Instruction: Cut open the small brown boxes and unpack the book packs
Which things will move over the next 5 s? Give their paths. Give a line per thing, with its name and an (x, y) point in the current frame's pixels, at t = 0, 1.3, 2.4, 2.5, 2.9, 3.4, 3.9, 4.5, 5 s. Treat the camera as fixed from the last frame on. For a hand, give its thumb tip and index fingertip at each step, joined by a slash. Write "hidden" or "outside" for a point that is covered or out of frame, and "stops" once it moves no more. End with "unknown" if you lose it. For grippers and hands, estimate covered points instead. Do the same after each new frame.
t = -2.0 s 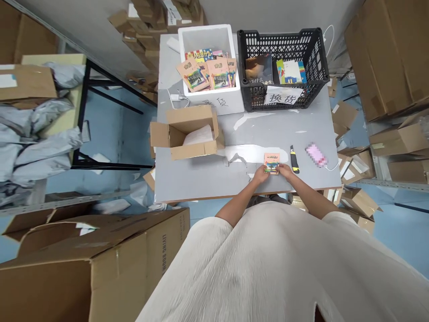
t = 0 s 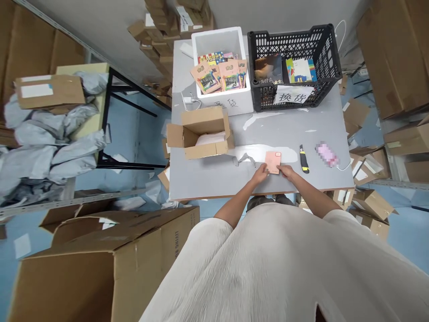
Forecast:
pink book pack: (273, 162) (274, 167) (259, 118) (263, 111) (274, 89) (263, 72) stops
opened small brown box: (204, 133) (204, 133) (204, 133) (204, 133) (204, 133) (204, 133) (204, 133) (215, 134) (227, 133)
left hand: (270, 171)/(269, 163) (271, 174)/(270, 171) (251, 138)/(251, 125) (256, 131)/(255, 118) (270, 110)/(270, 99) (266, 110)/(267, 100) (248, 121)/(249, 111) (181, 145)/(167, 132) (195, 150)/(195, 144)
right hand: (275, 165)/(279, 168) (279, 170)/(280, 168) (262, 127)/(266, 126) (266, 119)/(270, 118) (280, 98)/(282, 98) (273, 99)/(275, 98) (257, 116)/(258, 115) (228, 131)/(229, 131) (220, 135)/(223, 138)

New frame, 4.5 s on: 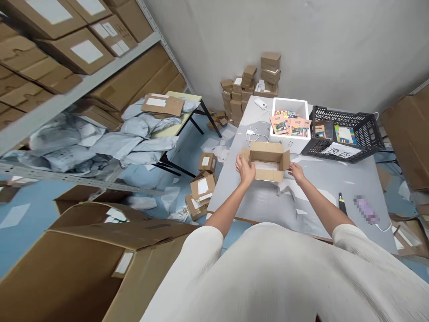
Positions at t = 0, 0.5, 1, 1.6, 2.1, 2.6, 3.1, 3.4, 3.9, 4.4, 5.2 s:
opened small brown box: (266, 162) (266, 163) (240, 163) (192, 201) (220, 217) stops
small taped brown box with white label: hidden hidden hidden hidden hidden hidden (136, 308) (136, 308) (136, 308) (157, 294) (155, 299)
left hand: (251, 164)/(245, 153) (256, 171)/(255, 166) (230, 176)/(226, 169) (201, 225)/(193, 221) (180, 269)/(172, 262) outside outside outside outside/(106, 321) (153, 304)/(153, 303) (159, 305)/(158, 306)
right hand: (289, 163)/(287, 163) (281, 164)/(280, 167) (254, 164)/(254, 165) (228, 194)/(228, 190) (197, 233)/(200, 227) (138, 295)/(150, 278) (94, 319)/(108, 304) (95, 285)/(104, 279) (112, 285)/(115, 285) (153, 290)/(157, 287) (153, 299)/(156, 295)

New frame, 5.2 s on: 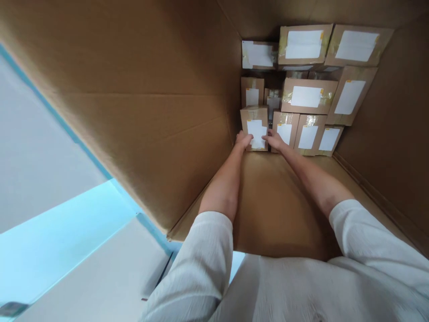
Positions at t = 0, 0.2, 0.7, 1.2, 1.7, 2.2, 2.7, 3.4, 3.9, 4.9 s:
small taped brown box with white label: (255, 129) (254, 128) (288, 125) hidden outside outside (414, 299) (407, 302) stops
right hand: (260, 136)/(260, 132) (261, 135)/(261, 127) (311, 142)/(308, 125) outside outside (424, 318)/(428, 306) (394, 298)/(397, 289) outside (428, 248)/outside (306, 141)/(302, 135)

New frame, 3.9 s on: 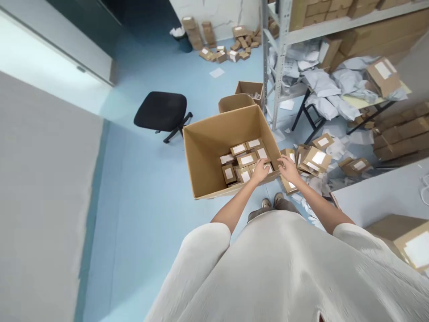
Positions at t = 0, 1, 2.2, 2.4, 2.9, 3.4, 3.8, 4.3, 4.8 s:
small taped brown box with white label: (245, 175) (245, 175) (243, 179) (242, 179) (238, 166) (246, 139) (295, 135) (363, 188) (390, 214)
left hand: (267, 167)/(270, 159) (241, 178)/(242, 176) unknown
right hand: (280, 166)/(276, 160) (252, 173)/(251, 173) (248, 181)/(250, 180) (246, 180)/(248, 180) (245, 168)/(245, 167) (256, 148)/(255, 141) (298, 151)/(303, 140) (360, 201)/(365, 194) (378, 225)/(379, 218)

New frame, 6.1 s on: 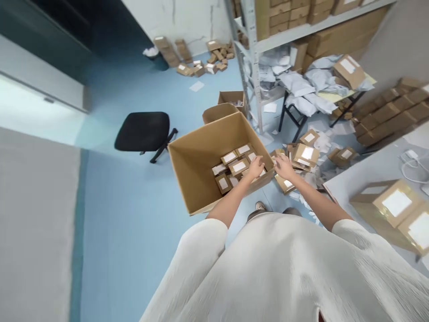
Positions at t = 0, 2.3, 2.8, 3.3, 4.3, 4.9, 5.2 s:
small taped brown box with white label: hidden (251, 177) (241, 166) (245, 143) (363, 181) (368, 183) (379, 189)
left hand: (263, 165)/(264, 158) (252, 181)/(247, 181) (240, 173)/(235, 167) (238, 152)/(235, 137) (346, 184)/(354, 173) (355, 182)/(361, 172) (364, 188)/(370, 179)
right hand: (276, 166)/(272, 160) (255, 177)/(258, 175) (248, 168)/(250, 165) (258, 148)/(261, 142) (363, 192)/(368, 186) (369, 193)/(369, 188) (379, 199)/(379, 193)

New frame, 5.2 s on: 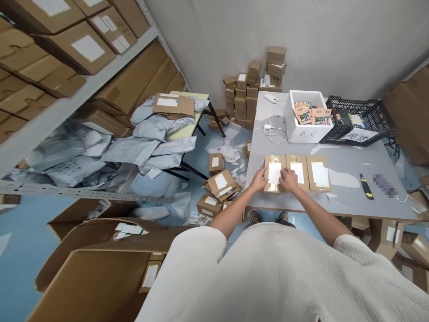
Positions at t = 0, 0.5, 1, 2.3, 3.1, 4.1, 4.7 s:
small taped brown box with white label: (297, 172) (297, 172) (297, 172) (297, 172) (305, 170) (287, 170) (287, 166)
small taped brown box with white label: (274, 174) (285, 172) (278, 171) (263, 166) stops
left hand: (269, 180)/(267, 167) (278, 177)/(276, 165) (268, 178)/(269, 167) (259, 179)/(257, 168) (299, 180)/(303, 171) (275, 173)/(272, 168) (273, 176)/(275, 170)
right hand: (281, 178)/(279, 173) (292, 175)/(289, 171) (278, 173)/(275, 169) (274, 176)/(272, 169) (313, 174)/(308, 169) (284, 190)/(282, 175) (287, 180)/(282, 175)

